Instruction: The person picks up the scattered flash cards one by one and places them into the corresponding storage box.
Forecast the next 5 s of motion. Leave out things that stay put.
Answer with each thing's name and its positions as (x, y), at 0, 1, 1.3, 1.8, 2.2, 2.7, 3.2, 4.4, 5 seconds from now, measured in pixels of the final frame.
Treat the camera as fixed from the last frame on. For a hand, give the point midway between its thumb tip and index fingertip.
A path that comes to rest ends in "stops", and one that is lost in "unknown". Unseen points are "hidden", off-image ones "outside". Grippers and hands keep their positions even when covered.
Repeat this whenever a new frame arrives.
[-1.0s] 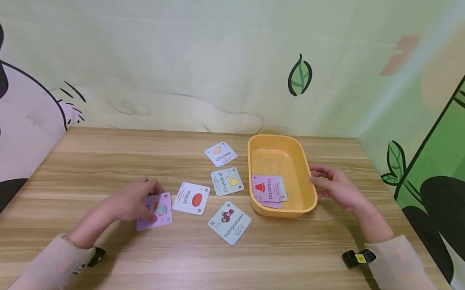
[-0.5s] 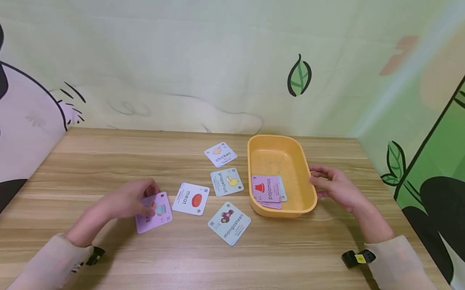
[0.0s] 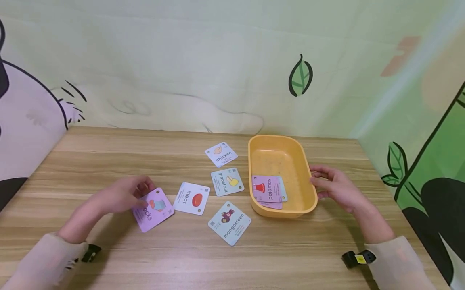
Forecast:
pink socks flash card: (153, 209) (152, 199) (152, 191) (164, 183) (179, 179) (196, 178) (218, 178) (256, 182) (260, 187)
left hand: (155, 194) (150, 186) (148, 180) (157, 174) (169, 174) (185, 172) (204, 174) (242, 174) (249, 175)

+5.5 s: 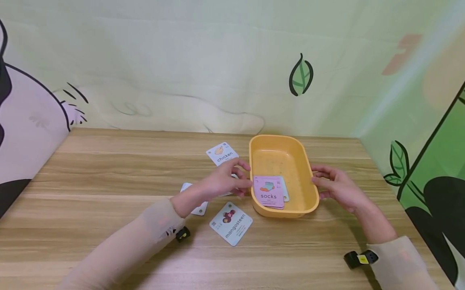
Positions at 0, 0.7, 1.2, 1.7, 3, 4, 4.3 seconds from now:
left hand: (247, 175) (225, 179) (209, 189) (205, 193) (200, 188) (193, 182) (193, 179)

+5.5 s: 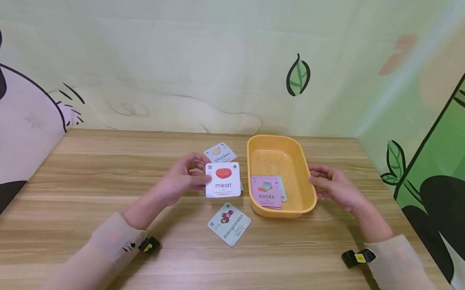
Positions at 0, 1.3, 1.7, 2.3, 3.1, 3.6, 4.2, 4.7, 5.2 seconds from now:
white meat flash card: (223, 180) (260, 186) (262, 191) (263, 190) (266, 194) stops
left hand: (210, 169) (246, 174) (251, 175) (249, 176) (243, 167) (224, 153) (211, 152) (213, 156) (211, 157)

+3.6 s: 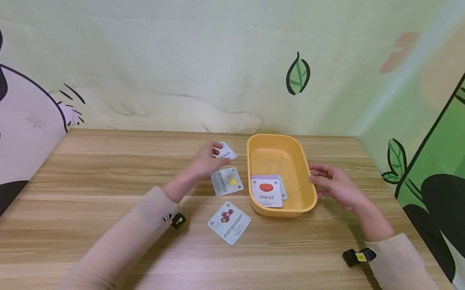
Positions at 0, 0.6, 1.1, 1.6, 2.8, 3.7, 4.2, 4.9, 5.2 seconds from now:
white chicken flash card: (222, 153) (222, 153) (221, 154) (220, 153) (215, 156) (208, 153) (211, 154) (222, 160) (230, 165)
left hand: (224, 153) (211, 151) (213, 155) (212, 156) (205, 152) (200, 148) (201, 148) (209, 154) (216, 159)

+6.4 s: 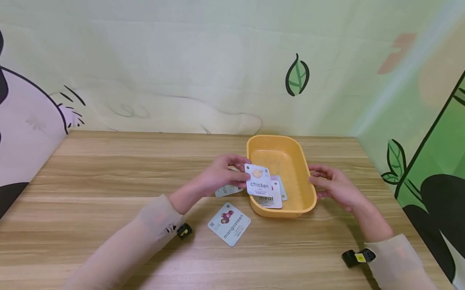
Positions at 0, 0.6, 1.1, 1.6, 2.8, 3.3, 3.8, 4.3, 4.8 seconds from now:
white chicken flash card: (259, 180) (267, 193) stops
pale blue grapefruit flash card: (227, 189) (227, 189) (227, 189) (227, 189) (227, 182) (226, 182) (226, 182) stops
left hand: (246, 169) (252, 172) (247, 171) (231, 171) (217, 181) (217, 180) (217, 176) (215, 173) (215, 173)

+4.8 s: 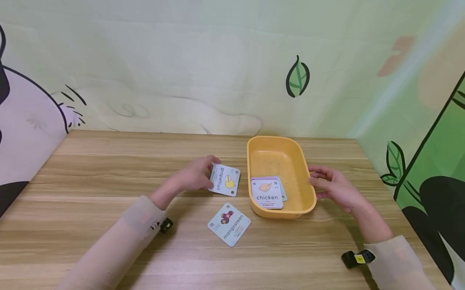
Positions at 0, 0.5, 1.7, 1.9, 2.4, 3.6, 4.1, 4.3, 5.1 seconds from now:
pale blue grapefruit flash card: (225, 180) (221, 177) (237, 165) (246, 172) (257, 182) (267, 192) stops
left hand: (215, 173) (213, 170) (224, 162) (232, 168) (244, 175) (250, 175) (243, 180) (237, 190) (227, 209)

